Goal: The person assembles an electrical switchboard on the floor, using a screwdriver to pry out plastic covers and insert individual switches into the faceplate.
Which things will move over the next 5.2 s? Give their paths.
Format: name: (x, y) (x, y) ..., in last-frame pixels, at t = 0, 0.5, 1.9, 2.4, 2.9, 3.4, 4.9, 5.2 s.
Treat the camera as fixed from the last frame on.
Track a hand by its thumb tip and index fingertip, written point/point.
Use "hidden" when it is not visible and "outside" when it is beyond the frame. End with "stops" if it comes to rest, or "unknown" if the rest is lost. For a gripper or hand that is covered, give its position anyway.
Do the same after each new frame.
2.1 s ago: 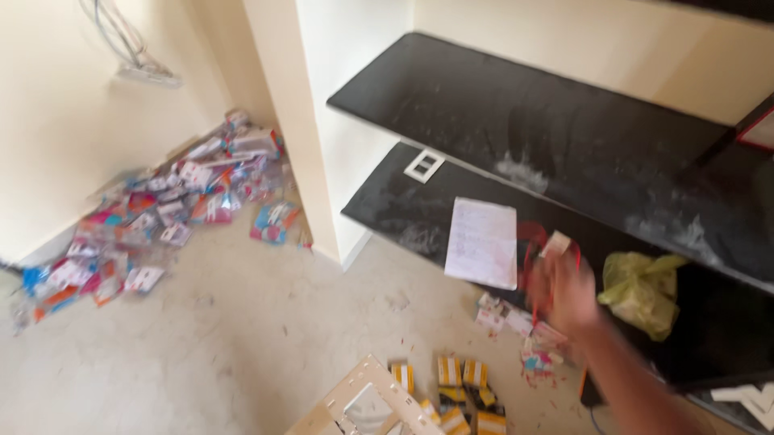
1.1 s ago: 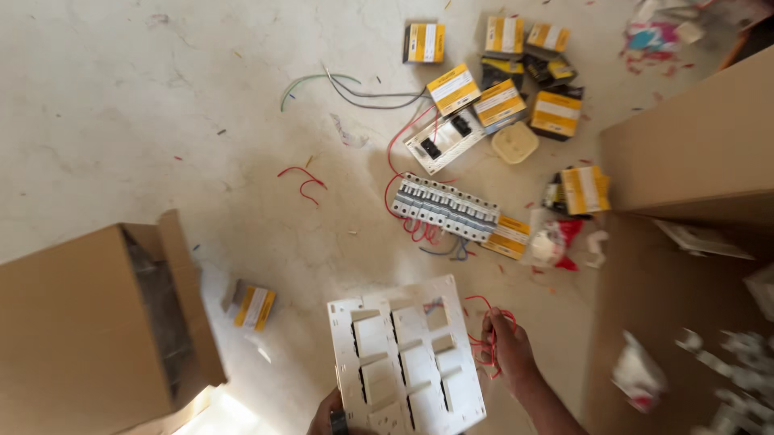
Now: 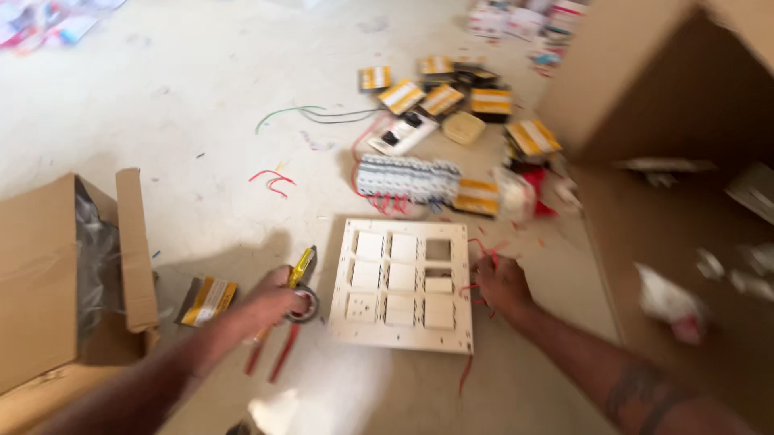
large white switchboard faceplate: (403, 285) (403, 285) (403, 285) (403, 285) (403, 285) (403, 285) (403, 285) (376, 246)
bunch of red wires: (479, 268) (428, 296) (466, 303) stops
yellow screwdriver: (300, 268) (374, 293) (389, 291) (382, 269) (398, 290) (396, 275) (437, 253) (463, 254)
red-handled pliers: (281, 332) (351, 371) (377, 366) (412, 331) (469, 314) (456, 313) stops
black tape roll: (301, 304) (376, 338) (395, 329) (388, 299) (408, 329) (412, 307) (456, 311) (456, 311)
black and white switch module: (439, 285) (439, 285) (439, 285) (439, 285) (439, 285) hidden hidden (412, 258)
left hand: (323, 299)/(325, 279) (381, 334)/(372, 316) (391, 323)/(385, 313) (396, 300)/(407, 289) (412, 323)/(411, 309) (405, 306)/(410, 283) (415, 296)/(408, 268) (428, 338)/(445, 296)
right hand: (465, 231)/(465, 261) (389, 261)/(404, 289) (422, 290)/(438, 262) (377, 288)/(386, 283) (435, 269)/(453, 294) (399, 270)/(412, 262) (422, 238)/(419, 252) (447, 228)/(444, 240)

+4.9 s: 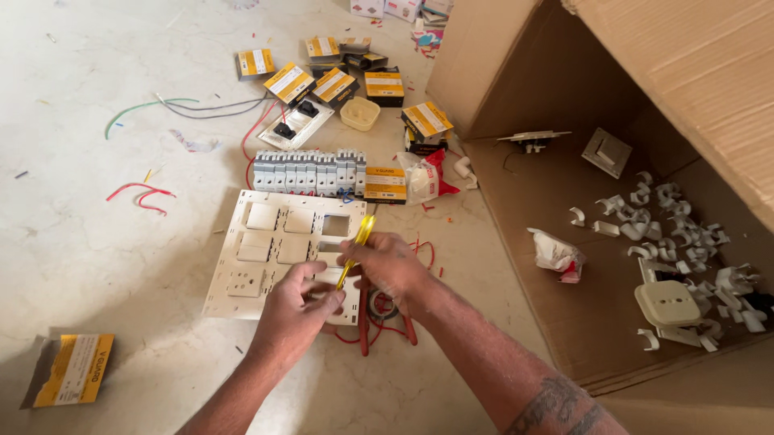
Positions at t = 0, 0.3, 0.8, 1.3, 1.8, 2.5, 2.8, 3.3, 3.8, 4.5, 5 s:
large white switchboard faceplate: (285, 256) (289, 256) (268, 260) (255, 267) stops
yellow screwdriver: (356, 249) (381, 244) (405, 234) (378, 249) (321, 270) (312, 269) (314, 287) (314, 275) (297, 274) (283, 283) (255, 299)
small white plate with red indicator: (533, 139) (533, 139) (533, 139) (533, 139) (533, 139) (533, 139) (535, 138) (463, 192) (478, 210) stops
black and white switch module: hidden (330, 259) (307, 277) (294, 287) (294, 287) hidden hidden hidden hidden hidden hidden
left hand: (339, 296)/(327, 268) (360, 335)/(370, 289) (327, 341)/(326, 342) (372, 322)/(354, 309) (360, 309)/(357, 304) (319, 304)/(329, 298) (316, 316)/(325, 314) (317, 305)/(326, 305) (298, 302)/(307, 302) (283, 315)/(287, 314) (266, 332)/(267, 328)
right hand: (337, 236)/(336, 251) (361, 221)/(360, 233) (374, 213)/(382, 231) (350, 229)/(353, 233) (323, 262)/(314, 258) (479, 167)/(495, 153) (524, 145)/(536, 119) (494, 198)/(487, 188) (562, 170)/(570, 166) (551, 177)/(564, 180) (573, 162)/(589, 157)

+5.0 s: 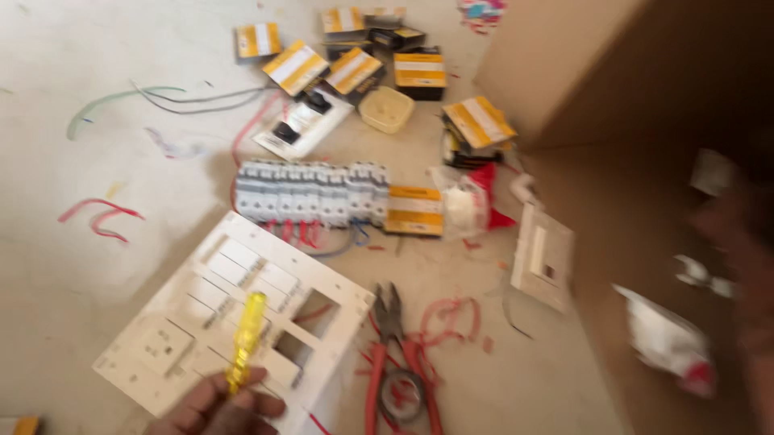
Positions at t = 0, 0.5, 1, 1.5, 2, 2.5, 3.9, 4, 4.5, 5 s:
large white switchboard faceplate: (232, 326) (232, 326) (232, 326) (232, 326) (232, 326) (232, 326) (232, 326) (232, 326) (254, 314) (232, 290)
yellow screwdriver: (247, 341) (292, 326) (308, 315) (340, 325) (308, 311) (302, 315) (375, 343) (389, 351) (516, 300) (512, 295)
small white switch plate with black back: (714, 173) (620, 234) (438, 353) (376, 418) (360, 374) (344, 387) (507, 365) stops
left hand: (256, 387)/(261, 376) (294, 366)/(301, 362) (323, 355)/(326, 348) (335, 382)/(354, 365) (313, 357)/(328, 353) (319, 358)/(332, 353) (365, 385)/(366, 367) (376, 392)/(369, 372) (313, 380)/(310, 345) (260, 328)/(257, 295)

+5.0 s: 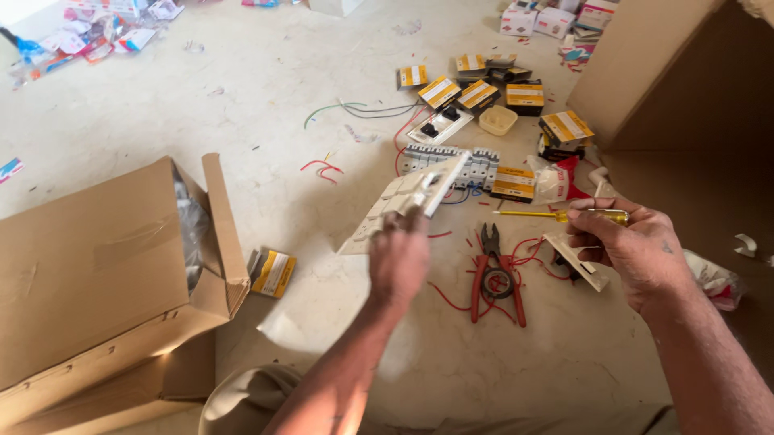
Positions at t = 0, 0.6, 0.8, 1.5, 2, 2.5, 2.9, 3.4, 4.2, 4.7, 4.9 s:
large white switchboard faceplate: (405, 203) (428, 237) (455, 240) (464, 218) (440, 198) (431, 201) (381, 215) (400, 232) (408, 250) (415, 248) (418, 246)
yellow screwdriver: (578, 216) (563, 204) (553, 206) (515, 211) (482, 216) (427, 264) (510, 243) (502, 252) (491, 242) (477, 230) (465, 228)
black and white switch module: hidden (405, 203) (407, 210) (446, 176) (425, 175) (401, 173) (382, 171) (402, 194) (415, 218) (426, 223) (428, 221)
left hand: (412, 234)/(413, 214) (339, 179)/(335, 174) (338, 181)/(335, 177) (390, 191)/(382, 183) (468, 230)/(439, 192) (388, 199)/(414, 197) (302, 182)/(364, 188) (321, 195)/(363, 198) (362, 200)/(375, 211) (390, 200)/(383, 217) (394, 196)/(386, 212)
right hand: (577, 213)/(578, 210) (558, 216)/(554, 216) (547, 209)/(512, 224) (554, 212)/(524, 214) (478, 261)/(487, 238) (415, 293)/(419, 250) (492, 255)/(507, 252) (494, 262)/(519, 253) (481, 250)/(495, 240) (474, 240)/(480, 223) (470, 240)/(471, 226)

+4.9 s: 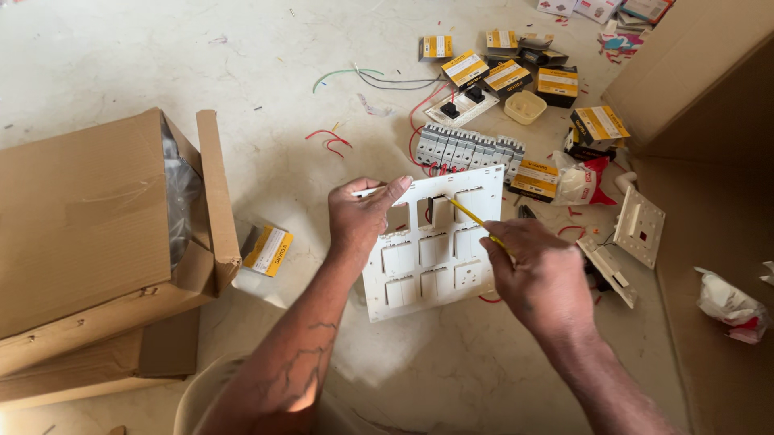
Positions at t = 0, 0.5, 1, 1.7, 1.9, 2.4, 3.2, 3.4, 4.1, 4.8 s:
large white switchboard faceplate: (433, 244) (450, 238) (451, 241) (451, 250) (460, 244) (467, 244) (452, 246) (451, 247) (470, 237) (431, 230)
yellow screwdriver: (484, 226) (497, 213) (542, 209) (500, 209) (542, 207) (511, 207) (487, 217) (508, 207) (522, 199) (535, 214)
black and white switch module: (441, 213) (468, 211) (464, 212) (481, 216) (517, 216) (489, 217) (468, 218) (472, 216) (489, 218) (434, 207)
left hand: (408, 181)/(396, 197) (441, 179)/(429, 190) (438, 180)/(429, 190) (453, 174)/(441, 191) (460, 176)/(444, 190) (471, 182)/(457, 193) (455, 181)/(446, 193) (453, 180)/(444, 190) (468, 187)/(456, 196) (419, 178)/(403, 186)
right hand: (487, 240)/(491, 224) (506, 226)/(511, 224) (530, 218)/(543, 207) (483, 224)/(496, 226) (533, 214)/(524, 222) (481, 221)/(497, 211) (476, 230)/(481, 221) (484, 228)/(481, 239) (494, 216)/(492, 223) (533, 220)/(541, 210)

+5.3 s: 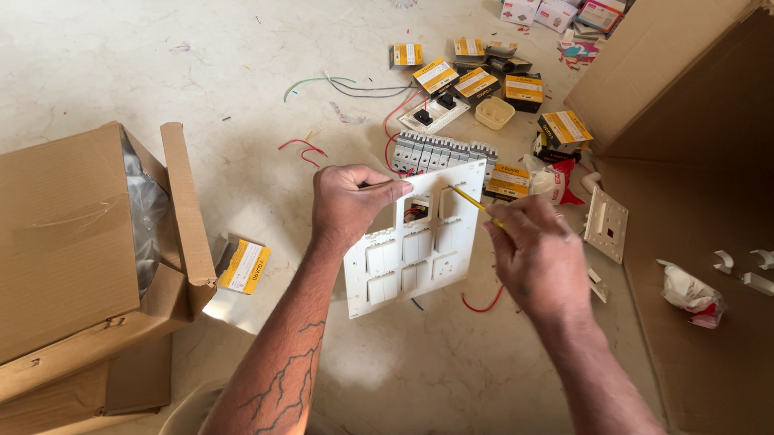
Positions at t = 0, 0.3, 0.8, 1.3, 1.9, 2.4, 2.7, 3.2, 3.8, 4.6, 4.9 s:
large white switchboard faceplate: (414, 238) (407, 238) (409, 237) (402, 238) (409, 256) (412, 245) (406, 243) (399, 248) (409, 249) (411, 242) (420, 249)
yellow screwdriver: (481, 208) (491, 204) (526, 214) (480, 208) (470, 215) (482, 195) (484, 235) (455, 227) (458, 224) (514, 211) (468, 218)
left hand: (406, 188)/(394, 187) (403, 187)/(387, 187) (399, 189)/(387, 185) (385, 194)/(374, 193) (396, 212)/(405, 195) (407, 204)/(413, 195) (392, 193)/(404, 186) (386, 200)/(398, 193) (406, 219)/(406, 200) (425, 232)/(406, 205) (425, 228)/(413, 208)
right hand: (488, 225)/(494, 211) (490, 211)/(495, 197) (509, 221)/(523, 202) (484, 227)/(491, 216) (481, 240)/(480, 231) (508, 187)/(506, 176) (480, 246)/(492, 232) (466, 252)/(472, 243) (468, 249)/(474, 241) (501, 226)/(512, 222) (436, 234)/(481, 221)

